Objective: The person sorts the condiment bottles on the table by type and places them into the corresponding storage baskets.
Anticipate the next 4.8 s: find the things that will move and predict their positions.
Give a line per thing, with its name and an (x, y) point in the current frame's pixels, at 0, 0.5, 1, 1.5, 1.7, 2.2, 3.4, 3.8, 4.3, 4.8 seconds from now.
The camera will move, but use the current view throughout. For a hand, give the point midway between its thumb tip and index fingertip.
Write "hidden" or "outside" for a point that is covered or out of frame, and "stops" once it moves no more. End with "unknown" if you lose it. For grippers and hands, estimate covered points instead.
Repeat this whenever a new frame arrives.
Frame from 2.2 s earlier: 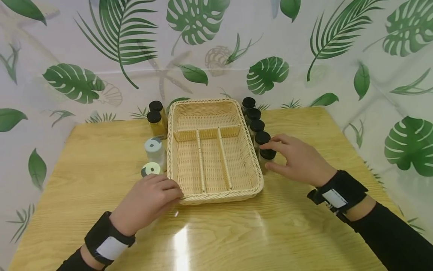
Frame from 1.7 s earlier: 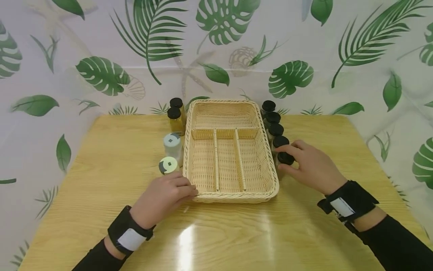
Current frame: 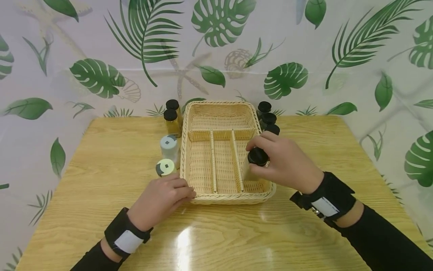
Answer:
black-lidded glass spice jar: (255, 163) (227, 158) (200, 169) (200, 178) (200, 178) (202, 179) stops
right hand: (253, 157) (227, 151) (201, 162) (202, 171) (203, 171) (204, 172) (260, 150) (268, 146) stops

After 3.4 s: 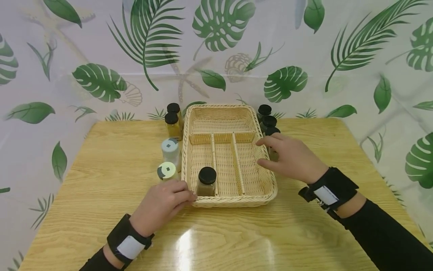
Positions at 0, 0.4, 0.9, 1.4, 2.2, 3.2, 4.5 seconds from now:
black-lidded glass spice jar: hidden (276, 151) (276, 152) (275, 153) (279, 152) (250, 143) (204, 148)
right hand: (261, 153) (269, 149) (270, 148) (270, 149) (274, 147) (249, 137) (207, 141)

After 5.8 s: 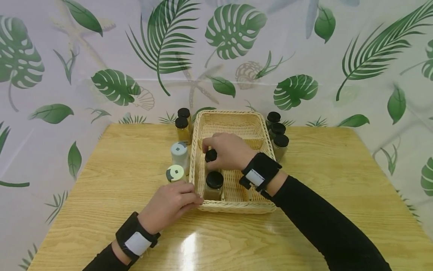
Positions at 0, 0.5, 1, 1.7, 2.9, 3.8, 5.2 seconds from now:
right hand: (214, 157) (214, 158) (213, 158) (255, 151) (281, 142) (276, 140) (279, 145)

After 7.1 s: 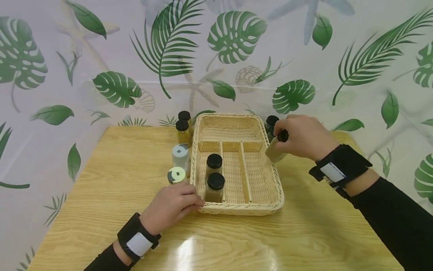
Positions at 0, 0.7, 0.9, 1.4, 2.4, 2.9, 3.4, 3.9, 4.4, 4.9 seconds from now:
black-lidded glass spice jar: (277, 147) (242, 142) (236, 141) (228, 142) (216, 139) (211, 143) stops
right hand: (279, 141) (245, 138) (239, 137) (231, 136) (220, 133) (214, 136) (215, 138) (214, 140) stops

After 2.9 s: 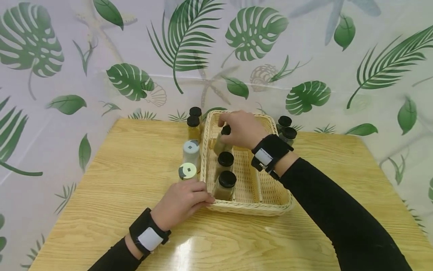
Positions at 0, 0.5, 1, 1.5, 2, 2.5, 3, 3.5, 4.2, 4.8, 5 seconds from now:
white shaker with pale yellow lid: (188, 173) (188, 173) (188, 173) (188, 173) (188, 173) (188, 173) (188, 173) (193, 184) (193, 183) (195, 171) (198, 161)
left hand: (220, 197) (220, 197) (219, 197) (220, 197) (219, 197) (221, 199) (217, 189) (211, 174) (211, 173) (212, 161) (214, 151)
right hand: (227, 134) (227, 136) (226, 138) (225, 140) (223, 137) (246, 144) (269, 157) (282, 169) (287, 181) stops

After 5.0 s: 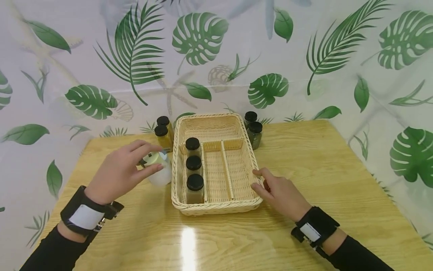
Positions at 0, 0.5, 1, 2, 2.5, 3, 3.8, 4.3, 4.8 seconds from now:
white shaker with pale yellow lid: (158, 169) (163, 148) (167, 134) (181, 116) (185, 116) (182, 118) (189, 116) (191, 118) (193, 116)
left hand: (174, 157) (179, 137) (184, 122) (197, 106) (201, 107) (198, 109) (205, 108) stops

